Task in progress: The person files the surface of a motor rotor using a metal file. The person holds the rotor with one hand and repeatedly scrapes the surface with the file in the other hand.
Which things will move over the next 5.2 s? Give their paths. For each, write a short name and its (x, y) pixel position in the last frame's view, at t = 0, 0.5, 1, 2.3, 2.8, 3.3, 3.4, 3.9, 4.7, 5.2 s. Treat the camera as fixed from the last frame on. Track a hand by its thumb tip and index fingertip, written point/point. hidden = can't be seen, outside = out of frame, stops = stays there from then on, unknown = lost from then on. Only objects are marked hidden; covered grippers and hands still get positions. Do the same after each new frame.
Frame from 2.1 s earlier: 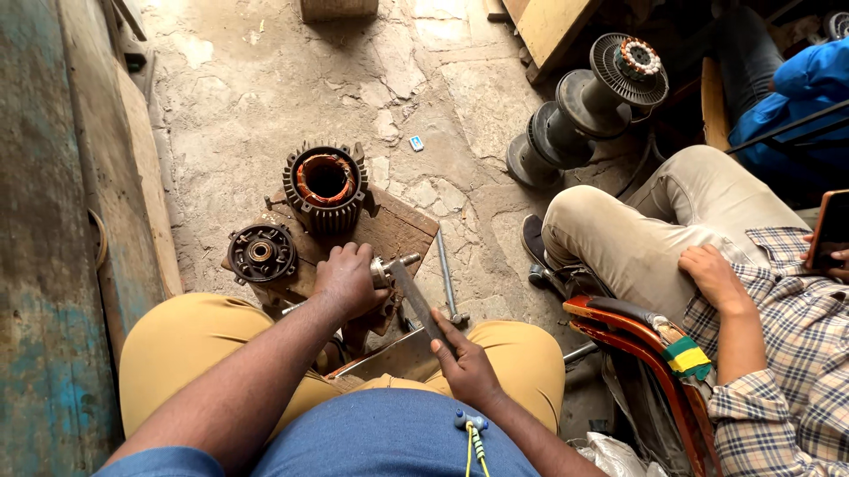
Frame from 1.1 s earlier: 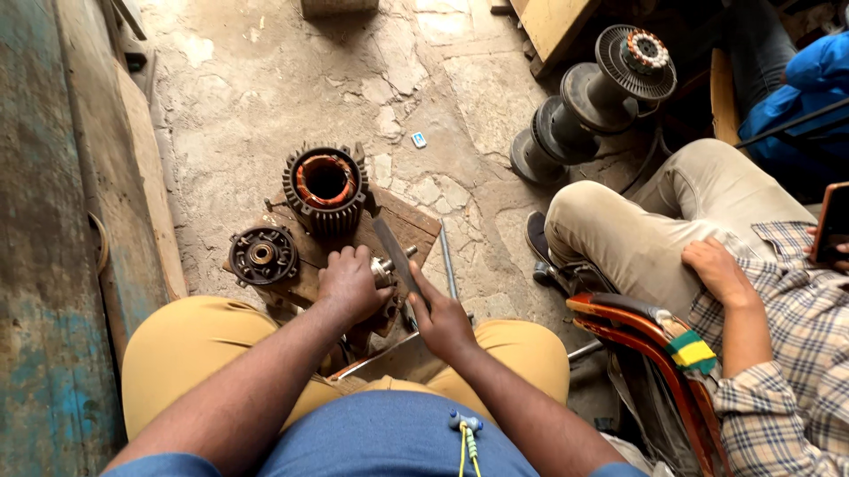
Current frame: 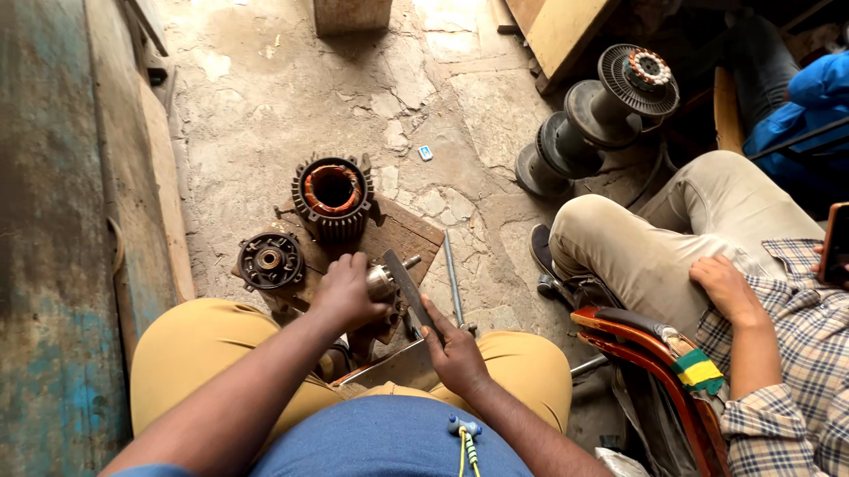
flat metal file: (410, 293) (393, 265) (396, 267) (409, 285) (403, 267) (405, 269) (400, 258) (397, 256) (401, 277) (405, 282)
left hand: (385, 313)/(361, 266) (376, 308)/(358, 267) (382, 304)/(358, 270) (380, 307)/(358, 266) (380, 308)/(360, 274) (380, 306)/(360, 272) (379, 307)/(359, 273) (381, 304)/(357, 270) (380, 297)/(357, 258) (381, 297)/(358, 256)
right hand: (424, 334)/(426, 299) (408, 307)/(409, 270) (409, 309)/(410, 271) (425, 323)/(426, 289) (415, 306)/(416, 270) (423, 309)/(422, 274) (415, 296)/(415, 261) (414, 293)/(412, 259) (418, 315)/(418, 280) (420, 321)/(419, 285)

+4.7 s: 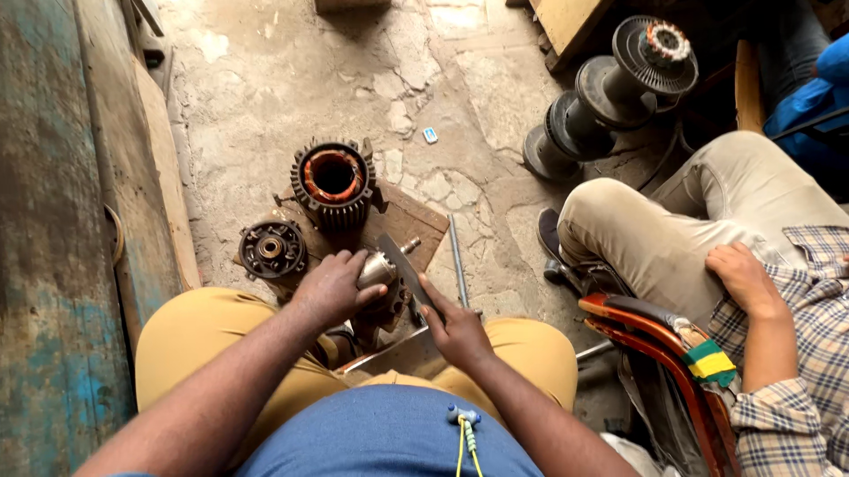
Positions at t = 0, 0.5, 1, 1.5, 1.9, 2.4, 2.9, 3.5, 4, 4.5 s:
flat metal file: (405, 272) (409, 277) (423, 279) (401, 257) (399, 254) (404, 255) (404, 256) (402, 257) (396, 251) (402, 261)
left hand: (384, 291)/(361, 253) (385, 291)/(362, 250) (387, 295)/(356, 248) (383, 304)/(360, 261) (385, 302)/(361, 258) (382, 301)/(361, 259) (382, 301)/(359, 256) (377, 303)/(356, 261) (379, 303)/(351, 269) (378, 302)/(355, 260)
right hand: (422, 310)/(421, 275) (424, 316)/(423, 279) (435, 318)/(438, 285) (416, 296)/(416, 260) (414, 293)/(415, 257) (419, 292)/(418, 255) (418, 295)/(418, 260) stops

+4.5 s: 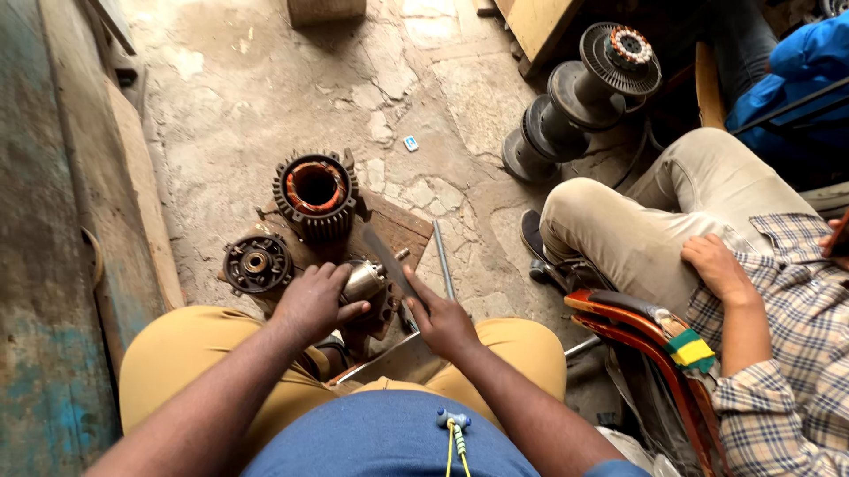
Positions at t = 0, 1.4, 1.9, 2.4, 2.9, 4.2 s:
left hand: (369, 307)/(345, 266) (348, 310)/(347, 269) (345, 309)/(347, 274) (361, 320)/(342, 275) stops

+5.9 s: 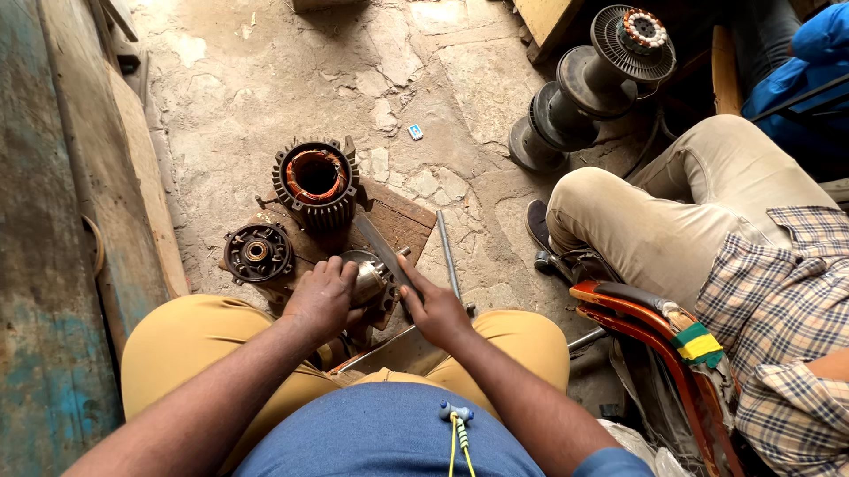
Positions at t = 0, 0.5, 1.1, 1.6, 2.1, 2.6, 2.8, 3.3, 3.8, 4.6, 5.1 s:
flat metal file: (385, 252) (386, 256) (391, 237) (408, 286) (382, 257) (389, 265) (380, 254) (401, 288) (399, 284) (382, 254) (395, 271)
right hand: (404, 294)/(402, 259) (403, 296)/(403, 262) (407, 281)/(409, 249) (425, 326)/(424, 290) (403, 299)/(401, 264) (408, 304)/(406, 267) (398, 292)/(396, 257) (421, 329)/(419, 293) (423, 324)/(418, 289) (399, 291)/(396, 256) (414, 311)/(411, 274)

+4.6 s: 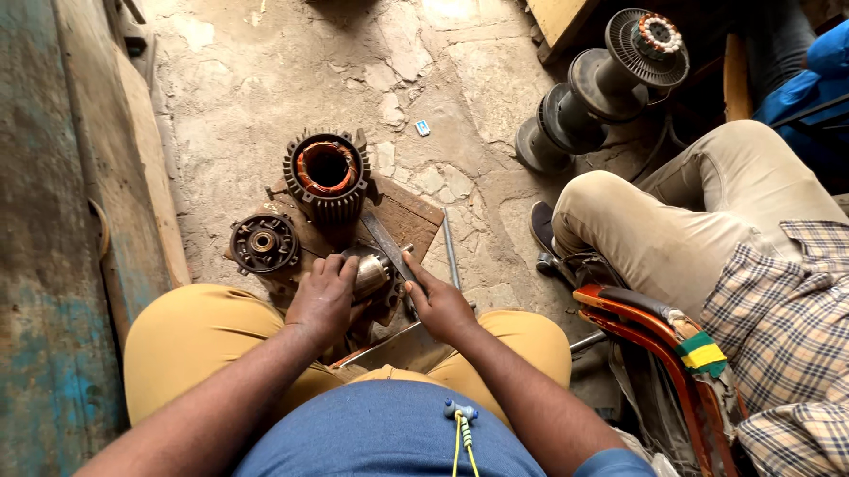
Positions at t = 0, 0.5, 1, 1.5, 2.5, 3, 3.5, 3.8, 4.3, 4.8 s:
flat metal file: (390, 249) (401, 267) (404, 278) (408, 284) (410, 285) (412, 287) (415, 285) (411, 293) (391, 262) (386, 251)
left hand: (361, 307)/(353, 256) (362, 303)/(351, 254) (363, 304)/(347, 261) (366, 302)/(341, 265) (369, 301)/(341, 263) (369, 302)/(341, 265) (376, 301)/(340, 256) (372, 307)/(344, 265) (369, 304)/(341, 268) (365, 306)/(337, 268)
right hand: (406, 287)/(404, 252) (419, 308)/(418, 271) (421, 320)/(421, 283) (422, 323)/(421, 284) (428, 329)/(427, 295) (429, 327)/(427, 292) (432, 328)/(432, 295) (431, 339)/(427, 302) (408, 304)/(407, 265) (401, 291)/(402, 252)

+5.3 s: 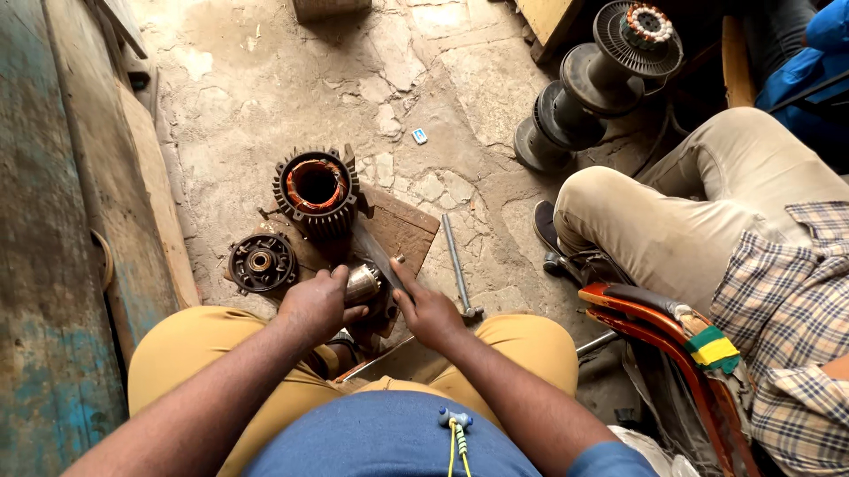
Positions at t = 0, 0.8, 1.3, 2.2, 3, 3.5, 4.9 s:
flat metal file: (379, 257) (404, 271) (398, 289) (385, 274) (382, 257) (380, 267) (403, 295)
right hand: (395, 294)/(393, 257) (420, 306)/(421, 273) (420, 330)/(416, 297) (401, 314)/(402, 279) (397, 298)/(400, 265) (395, 307)/(397, 272) (424, 336)/(422, 302)

